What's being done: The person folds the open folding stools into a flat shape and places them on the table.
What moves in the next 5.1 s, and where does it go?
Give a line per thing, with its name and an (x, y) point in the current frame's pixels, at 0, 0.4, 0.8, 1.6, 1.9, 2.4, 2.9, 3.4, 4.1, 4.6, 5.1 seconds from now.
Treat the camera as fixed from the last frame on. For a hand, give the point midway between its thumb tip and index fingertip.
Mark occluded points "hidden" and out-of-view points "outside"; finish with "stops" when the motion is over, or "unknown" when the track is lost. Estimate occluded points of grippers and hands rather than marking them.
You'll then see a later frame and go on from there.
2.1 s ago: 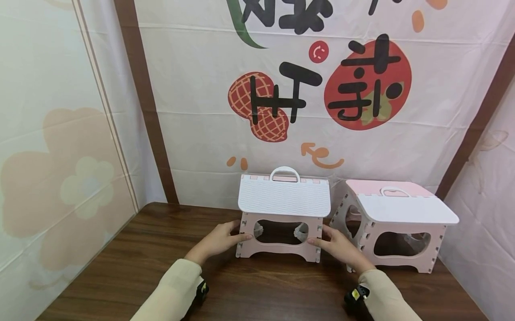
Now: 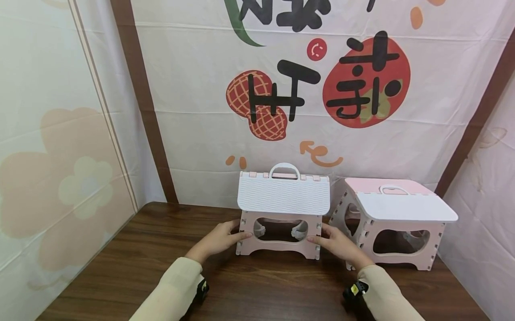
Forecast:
left hand: (238, 226) (239, 226) (239, 227) (239, 226) (239, 226) (237, 222) (235, 216) (234, 210) stops
right hand: (297, 231) (298, 231) (297, 231) (297, 232) (298, 230) (302, 226) (310, 219) (312, 214) stops

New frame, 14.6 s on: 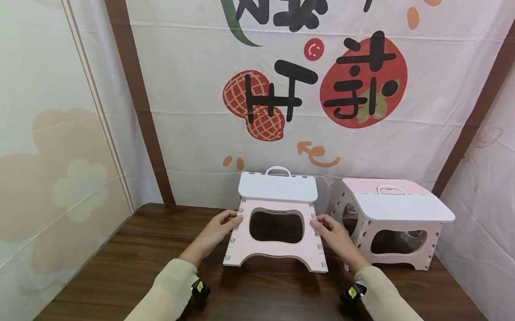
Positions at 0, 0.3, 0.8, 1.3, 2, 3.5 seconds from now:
pink and white folding stool: (277, 214) (277, 218) (276, 222) (273, 223) (267, 226) (234, 226)
left hand: (232, 217) (232, 218) (231, 220) (229, 221) (223, 229) (188, 229)
right hand: (301, 222) (301, 224) (301, 228) (298, 234) (291, 238) (259, 238)

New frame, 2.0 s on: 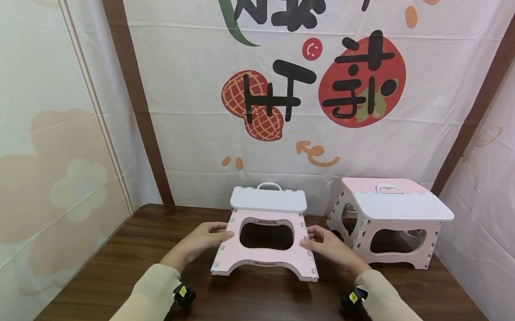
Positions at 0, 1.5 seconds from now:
pink and white folding stool: (266, 226) (233, 227)
left hand: (222, 229) (187, 230)
right hand: (291, 238) (258, 238)

